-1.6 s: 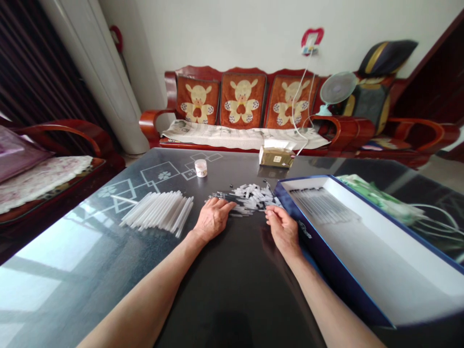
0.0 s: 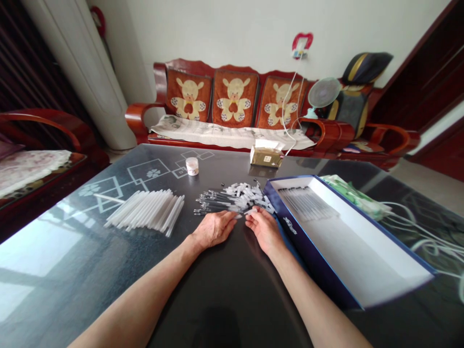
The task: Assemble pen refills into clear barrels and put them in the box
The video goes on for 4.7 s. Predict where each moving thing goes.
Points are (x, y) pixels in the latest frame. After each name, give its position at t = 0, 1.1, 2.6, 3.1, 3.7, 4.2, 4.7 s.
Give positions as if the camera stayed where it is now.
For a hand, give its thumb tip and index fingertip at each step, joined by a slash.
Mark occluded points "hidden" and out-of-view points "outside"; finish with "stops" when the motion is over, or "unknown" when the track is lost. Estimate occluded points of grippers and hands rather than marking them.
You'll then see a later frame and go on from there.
right hand: (251, 212)/(253, 209) (255, 215)/(254, 213) (278, 228)/(270, 222) (262, 217)/(253, 212) (246, 210)/(245, 207) (240, 215)/(239, 212) (237, 217)/(235, 214)

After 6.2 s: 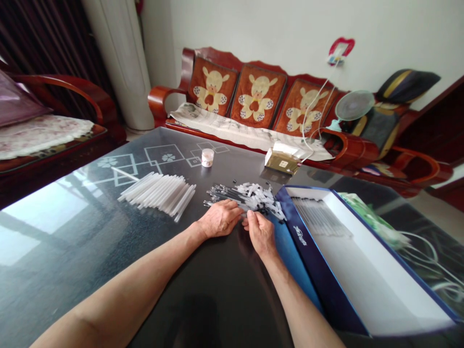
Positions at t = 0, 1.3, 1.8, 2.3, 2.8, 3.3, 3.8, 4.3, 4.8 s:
clear pen barrel: (242, 215) (236, 195) (244, 210) (244, 215) (242, 215) (243, 216) (308, 211) hidden hidden
left hand: (241, 217)/(242, 215) (235, 201)/(238, 200) (240, 213)/(242, 211) (241, 216)/(241, 217) (241, 217)/(235, 222) (241, 217)/(245, 213) (230, 202)/(238, 192) (229, 202)/(236, 197) (229, 204)/(234, 201)
right hand: (250, 212)/(244, 221) (261, 220)/(259, 215) (259, 212)/(255, 208) (254, 215)/(249, 212) (251, 215)/(247, 215) (249, 219)/(245, 218) (323, 224)/(318, 228) (307, 215)/(310, 224) (255, 218)/(255, 222)

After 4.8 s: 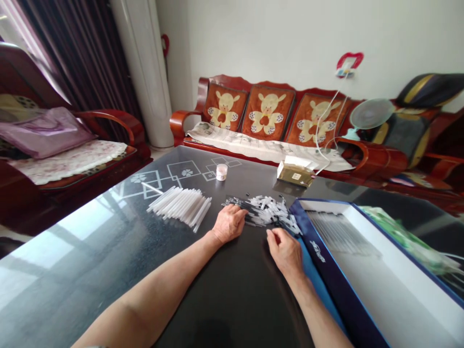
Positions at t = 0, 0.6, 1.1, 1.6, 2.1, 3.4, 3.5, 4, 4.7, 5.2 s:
clear pen barrel: hidden hidden hidden (221, 214) (237, 205) hidden hidden hidden hidden hidden
left hand: (243, 216)/(248, 213) (227, 207)/(229, 206) (207, 204)/(209, 201) (225, 199)/(230, 197) (237, 205)/(237, 200) (229, 207)/(236, 202) (229, 207)/(236, 203) (227, 206)/(233, 202) (253, 228)/(262, 222) (248, 227)/(263, 220)
right hand: (269, 231)/(270, 236) (273, 227)/(273, 234) (273, 228)/(272, 233) (256, 238)/(250, 229) (249, 241)/(246, 236) (280, 228)/(276, 226) (281, 228)/(276, 225) (280, 228)/(275, 225) (272, 228)/(267, 224) (277, 233)/(271, 221)

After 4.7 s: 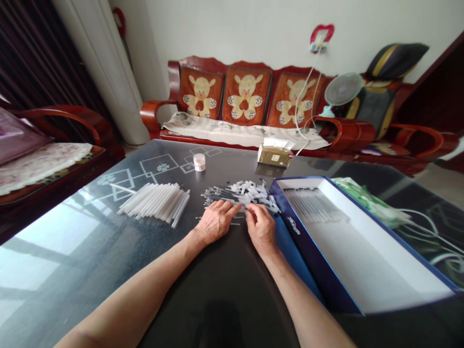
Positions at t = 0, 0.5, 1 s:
right hand: (250, 211)/(245, 207) (255, 214)/(249, 204) (268, 215)/(261, 207)

